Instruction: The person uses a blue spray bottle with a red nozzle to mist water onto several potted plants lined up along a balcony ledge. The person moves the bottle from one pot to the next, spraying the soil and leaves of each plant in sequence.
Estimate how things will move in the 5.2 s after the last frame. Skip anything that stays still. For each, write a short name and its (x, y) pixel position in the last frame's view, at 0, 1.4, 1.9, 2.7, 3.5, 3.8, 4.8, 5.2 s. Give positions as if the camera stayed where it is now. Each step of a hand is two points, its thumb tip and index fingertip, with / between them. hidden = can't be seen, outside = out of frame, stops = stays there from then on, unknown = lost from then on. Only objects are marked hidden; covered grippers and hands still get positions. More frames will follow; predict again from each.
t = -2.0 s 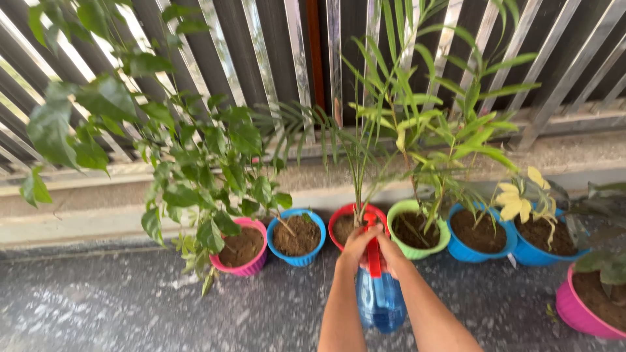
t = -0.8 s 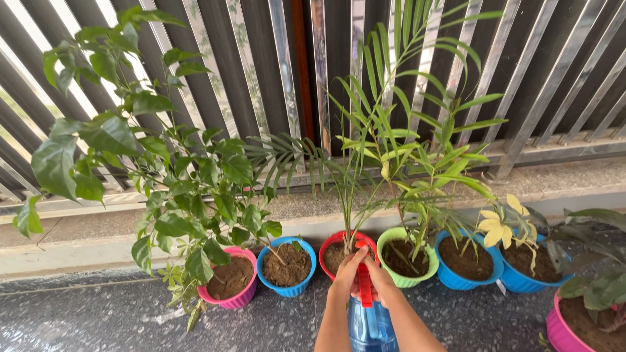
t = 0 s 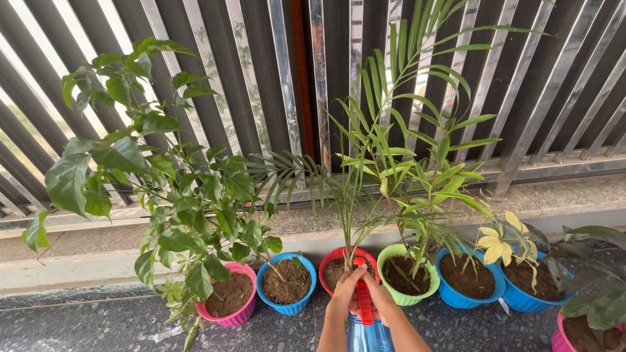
blue spray bottle with red nozzle: (369, 328) (368, 335) (368, 334) (368, 330) (370, 331) (369, 332) (407, 349) (408, 345)
left hand: (362, 266)/(360, 272) (363, 269)/(359, 276) (364, 268)/(361, 275) (363, 268)/(361, 272) (370, 270)/(355, 273) (369, 270)/(362, 275) (406, 281)/(395, 286) (413, 278)/(409, 285)
right hand: (365, 270)/(357, 293) (364, 272)/(355, 297) (366, 271)/(356, 297) (364, 270)/(355, 295) (364, 271)/(359, 295) (364, 272)/(357, 294) (403, 283)/(396, 303) (407, 281)/(404, 304)

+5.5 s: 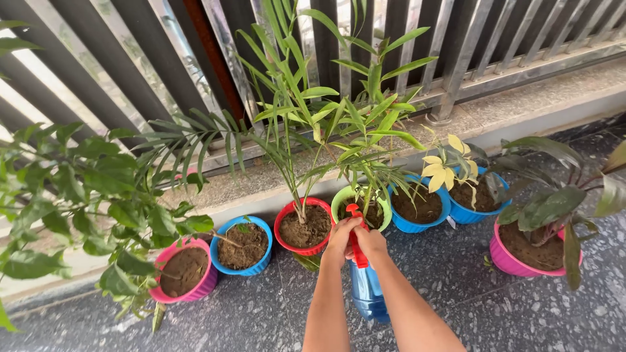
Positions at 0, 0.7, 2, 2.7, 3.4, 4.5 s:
blue spray bottle with red nozzle: (367, 275) (368, 280) (378, 275) (378, 273) (379, 278) (388, 277)
left hand: (358, 218)/(357, 218) (367, 224)/(364, 224) (372, 215)/(368, 217) (370, 217)/(366, 213) (372, 220)/(370, 226) (382, 216)/(380, 223)
right hand: (357, 225)/(356, 241) (366, 228)/(364, 246) (365, 214)/(375, 239) (366, 224)/(365, 238) (368, 225)/(365, 241) (379, 223)/(376, 240)

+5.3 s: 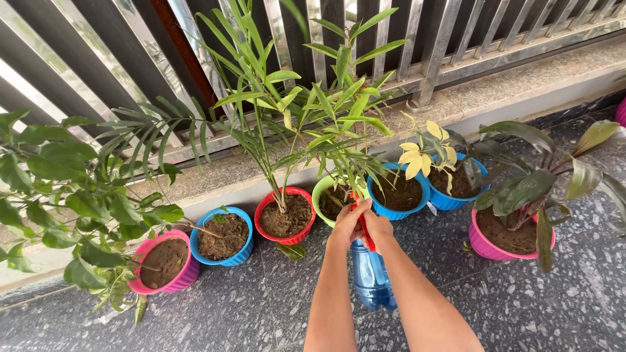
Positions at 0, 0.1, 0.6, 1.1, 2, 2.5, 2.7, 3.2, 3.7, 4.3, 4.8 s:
blue spray bottle with red nozzle: (371, 262) (370, 260) (367, 262) (361, 257) (357, 254) (356, 258) stops
left hand: (367, 200)/(356, 204) (367, 200)/(351, 204) (363, 203)/(359, 205) (354, 197)/(346, 201) (338, 195)/(343, 198) (341, 205)/(344, 201) (340, 207)/(340, 200) (331, 199)/(336, 200) (336, 205)/(336, 201) stops
right hand: (362, 200)/(362, 227) (361, 197)/(363, 227) (360, 207)/(358, 227) (355, 195)/(348, 220) (347, 198)/(341, 222) (346, 206)/(340, 224) (344, 207)/(339, 225) (339, 201)/(335, 225) (339, 207)/(338, 224) (339, 202)/(334, 225) (341, 208)/(337, 224)

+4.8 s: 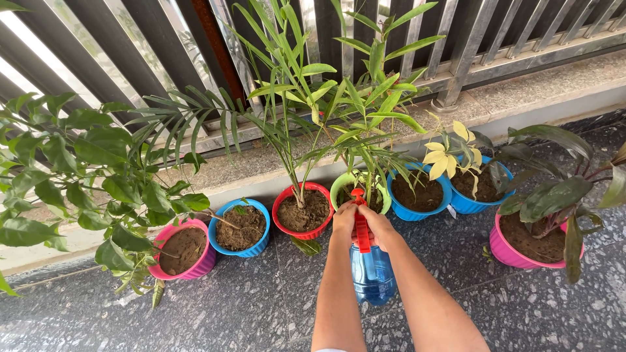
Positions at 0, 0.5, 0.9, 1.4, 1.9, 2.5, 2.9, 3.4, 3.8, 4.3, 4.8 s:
blue spray bottle with red nozzle: (369, 257) (372, 256) (373, 256) (373, 252) (377, 255) (380, 256) (383, 255) (384, 254) (386, 253) (396, 256) (401, 254)
left hand: (354, 203)/(355, 199) (355, 198)/(357, 200) (359, 204)/(356, 200) (356, 194)/(356, 193) (365, 200)/(366, 197) (372, 201)/(372, 201) (374, 201)/(373, 197) (374, 198)/(374, 201) (379, 203)/(378, 202) (388, 204)/(388, 204) (389, 202)/(390, 204)
right hand: (360, 206)/(355, 222) (363, 200)/(355, 221) (366, 204)/(361, 219) (365, 197)/(364, 223) (370, 203)/(375, 219) (378, 202)/(374, 219) (379, 203)/(378, 219) (383, 202)/(376, 216) (383, 206)/(378, 219) (393, 208)/(386, 224) (397, 204)/(390, 225)

